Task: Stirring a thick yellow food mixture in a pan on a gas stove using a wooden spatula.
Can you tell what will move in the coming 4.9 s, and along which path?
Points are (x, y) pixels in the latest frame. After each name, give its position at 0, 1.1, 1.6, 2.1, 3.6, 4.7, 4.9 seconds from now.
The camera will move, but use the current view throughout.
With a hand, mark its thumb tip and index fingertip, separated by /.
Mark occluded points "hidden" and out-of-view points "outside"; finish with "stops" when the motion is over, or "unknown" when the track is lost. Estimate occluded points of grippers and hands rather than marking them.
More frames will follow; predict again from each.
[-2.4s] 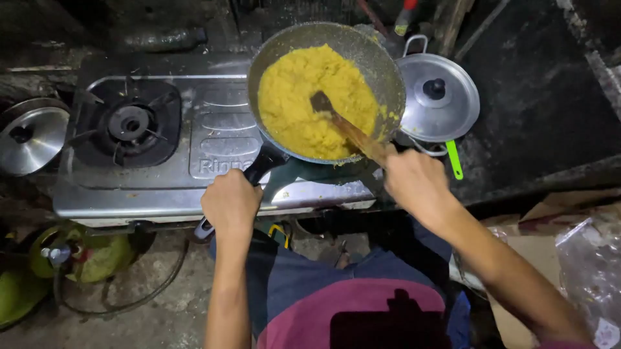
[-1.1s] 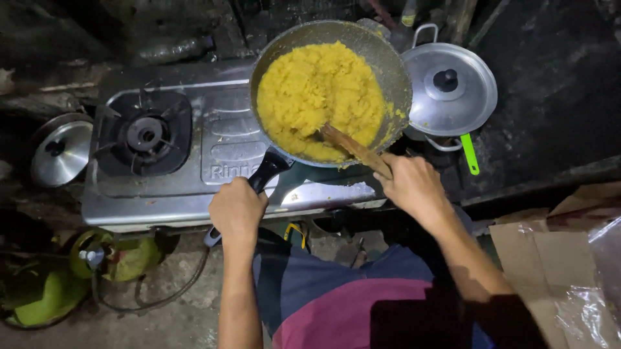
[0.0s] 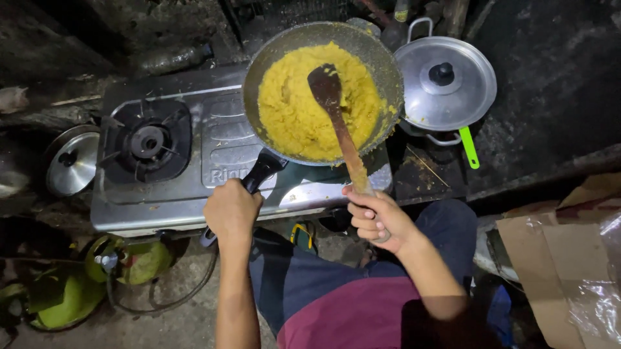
wooden spatula: (346, 143) (436, 123) (384, 140) (374, 137) (380, 131) (365, 104) (416, 84)
left hand: (249, 197)/(241, 198) (263, 203)/(249, 204) (258, 201)/(246, 203) (257, 200)/(244, 202) (257, 199)/(245, 202) (250, 199)/(243, 196) (249, 202)/(240, 203)
right hand: (352, 193)/(343, 190) (518, 142)/(521, 146) (431, 172)/(426, 156) (404, 184)/(414, 170) (430, 145)/(419, 121) (412, 173)/(409, 164) (495, 122)/(492, 91)

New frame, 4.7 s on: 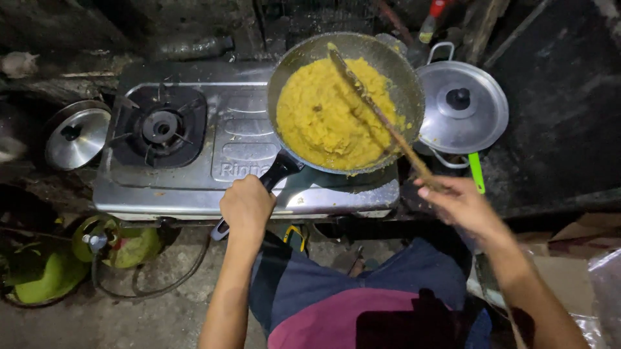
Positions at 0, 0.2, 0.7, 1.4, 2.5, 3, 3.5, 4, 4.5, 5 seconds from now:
wooden spatula: (384, 120) (436, 108) (417, 109) (376, 167) (426, 116) (430, 158) (367, 168) (352, 154) (352, 158) (379, 137)
right hand: (422, 192)/(419, 182) (507, 154)/(508, 125) (457, 119)/(453, 103) (409, 209)/(409, 186) (490, 167)/(492, 144) (502, 183)/(494, 167) (399, 199)/(395, 184) (379, 201)/(371, 200) (373, 214)/(359, 210) (402, 200)/(415, 184)

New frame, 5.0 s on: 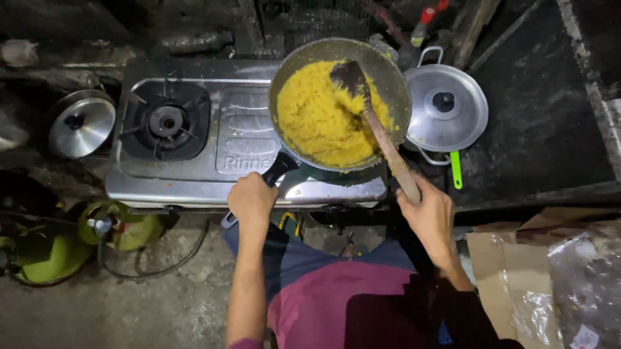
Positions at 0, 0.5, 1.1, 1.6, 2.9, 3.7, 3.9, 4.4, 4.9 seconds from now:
wooden spatula: (379, 134) (432, 119) (384, 149) (382, 152) (431, 126) (376, 165) (368, 166) (361, 151) (372, 131)
right hand: (399, 194)/(411, 178) (493, 146)/(499, 144) (420, 174)/(424, 166) (412, 180)/(412, 165) (485, 166)/(494, 155) (407, 193)/(408, 176) (402, 198)/(401, 180) (380, 195)/(368, 196) (396, 195)/(401, 184)

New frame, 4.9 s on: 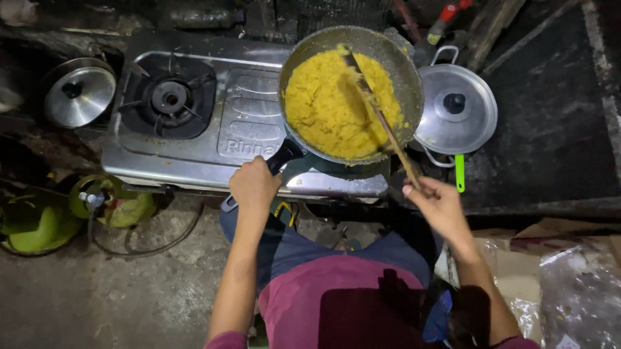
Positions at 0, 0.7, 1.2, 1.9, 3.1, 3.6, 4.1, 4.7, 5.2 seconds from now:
wooden spatula: (384, 124) (351, 134) (359, 149) (435, 138) (388, 143) (413, 152) (418, 137) (417, 145) (370, 158)
right hand: (402, 190)/(408, 180) (390, 177)/(394, 162) (406, 197)/(408, 174) (492, 184)/(504, 168) (413, 185)/(420, 166) (440, 198)/(450, 179) (472, 162)/(478, 145) (456, 183)/(465, 162) (390, 190)/(394, 174)

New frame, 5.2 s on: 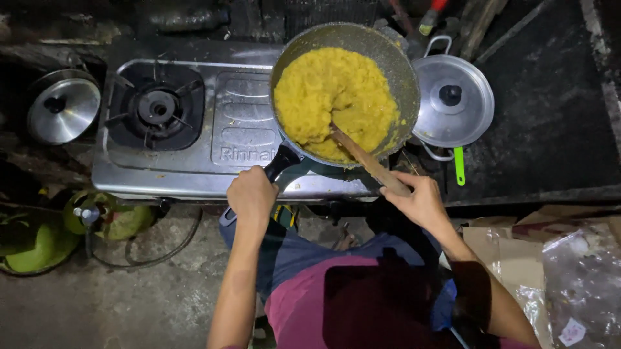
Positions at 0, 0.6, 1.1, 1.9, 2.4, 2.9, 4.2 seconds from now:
wooden spatula: (365, 159) (394, 147) (417, 101) (373, 157) (358, 138) (369, 142) (414, 105)
right hand: (387, 191)/(390, 173) (412, 185)/(422, 168) (464, 149)/(474, 129) (395, 187)/(401, 168) (389, 182)/(398, 166) (377, 193)/(354, 192) (457, 123)/(469, 110)

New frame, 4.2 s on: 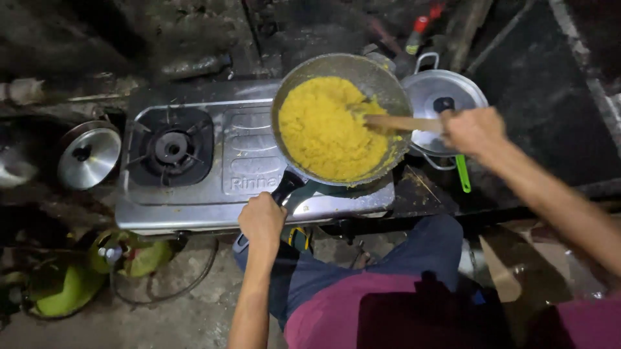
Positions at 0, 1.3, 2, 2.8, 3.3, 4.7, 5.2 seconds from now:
wooden spatula: (406, 123) (431, 146) (368, 175) (386, 150) (422, 133) (400, 119) (435, 137)
right hand: (449, 136)/(458, 123) (492, 162)/(503, 157) (393, 208)/(400, 204) (409, 212)/(418, 215) (484, 155)/(488, 155) (450, 134)/(455, 123) (494, 157)/(503, 164)

